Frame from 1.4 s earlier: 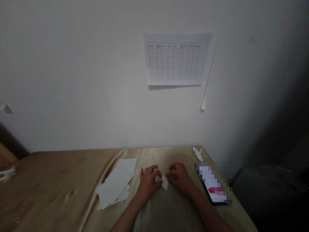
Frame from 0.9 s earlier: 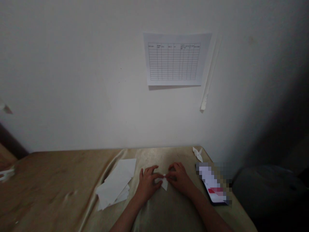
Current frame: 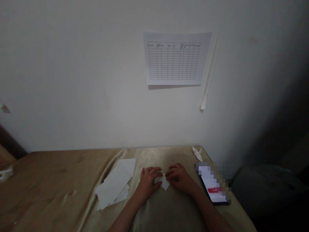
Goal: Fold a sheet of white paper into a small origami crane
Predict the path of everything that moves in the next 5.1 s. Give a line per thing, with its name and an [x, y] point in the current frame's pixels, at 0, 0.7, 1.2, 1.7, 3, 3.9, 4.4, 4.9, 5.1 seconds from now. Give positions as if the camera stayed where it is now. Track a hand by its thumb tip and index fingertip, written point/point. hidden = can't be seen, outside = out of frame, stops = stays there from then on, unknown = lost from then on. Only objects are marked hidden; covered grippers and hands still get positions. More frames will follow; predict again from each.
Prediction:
left hand: [160, 184]/[163, 177] [164, 186]/[164, 184] [163, 186]/[164, 183] [160, 188]/[163, 182] [159, 181]/[162, 177] [160, 176]/[162, 174] stops
right hand: [169, 180]/[165, 181] [169, 188]/[166, 183] [168, 190]/[167, 184] [168, 190]/[166, 183] [168, 178]/[166, 178] [168, 175]/[164, 171] stops

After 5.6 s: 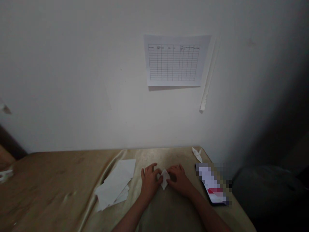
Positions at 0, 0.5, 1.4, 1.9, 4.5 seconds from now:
left hand: [160, 178]/[162, 174] [161, 180]/[162, 175] [164, 188]/[162, 175] [164, 191]/[162, 175] [161, 174]/[162, 173]
right hand: [169, 181]/[165, 174] [169, 181]/[166, 174] [167, 181]/[165, 173] [167, 177]/[166, 173] [165, 176]/[164, 176]

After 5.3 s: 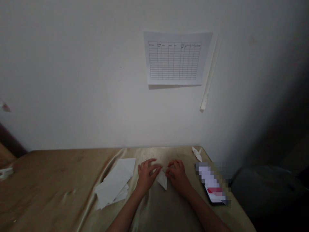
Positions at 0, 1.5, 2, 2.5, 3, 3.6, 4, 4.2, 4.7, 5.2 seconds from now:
left hand: [158, 169]/[161, 167] [159, 176]/[160, 175] [161, 177]/[160, 177] [159, 178]/[160, 177] [159, 177]/[160, 178] [160, 175]/[161, 174] [161, 175]/[161, 174] [162, 177]/[162, 176] stops
right hand: [168, 174]/[166, 174] [168, 175]/[167, 175] [167, 177]/[166, 175] [162, 182]/[166, 176] [163, 188]/[166, 176] [166, 176]/[165, 176] [165, 175]/[164, 174] stops

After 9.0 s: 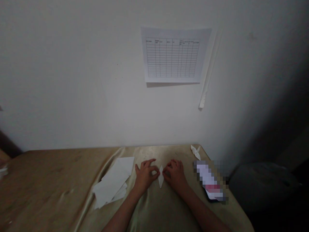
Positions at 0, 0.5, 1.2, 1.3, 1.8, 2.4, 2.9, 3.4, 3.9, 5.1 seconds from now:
left hand: [157, 175]/[159, 173] [157, 182]/[159, 175] [156, 189]/[158, 176] [156, 187]/[159, 176] [157, 177]/[158, 176] [158, 179]/[161, 171] [157, 176]/[162, 165] [157, 176]/[160, 162] [158, 176]/[161, 168] [158, 173]/[161, 168]
right hand: [164, 174]/[163, 172] [163, 180]/[163, 173] [162, 189]/[163, 173] [162, 189]/[163, 173] [162, 181]/[163, 176] [162, 181]/[162, 171] [162, 181]/[162, 168] [162, 180]/[162, 165] [163, 180]/[166, 167] [165, 174]/[165, 174]

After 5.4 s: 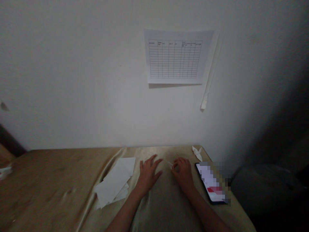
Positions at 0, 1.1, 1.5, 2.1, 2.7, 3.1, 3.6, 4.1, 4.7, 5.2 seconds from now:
partly folded white origami paper: [172, 166] [167, 171] [168, 171] [165, 173] stops
left hand: [159, 172]/[162, 160] [165, 178]/[164, 169] [166, 174]/[164, 164] [162, 178]/[164, 171] [162, 174]/[162, 175] [161, 178]/[163, 173] [160, 177]/[164, 172] [161, 179]/[165, 175] [163, 180]/[164, 179] [164, 181]/[164, 177]
right hand: [174, 167]/[173, 167] [174, 172]/[165, 170] [174, 170]/[167, 169] [170, 174]/[165, 172] [170, 174]/[165, 172] [170, 174]/[165, 172] [170, 170]/[168, 173] [171, 175]/[166, 176] [170, 180]/[169, 180] [171, 174]/[167, 174]

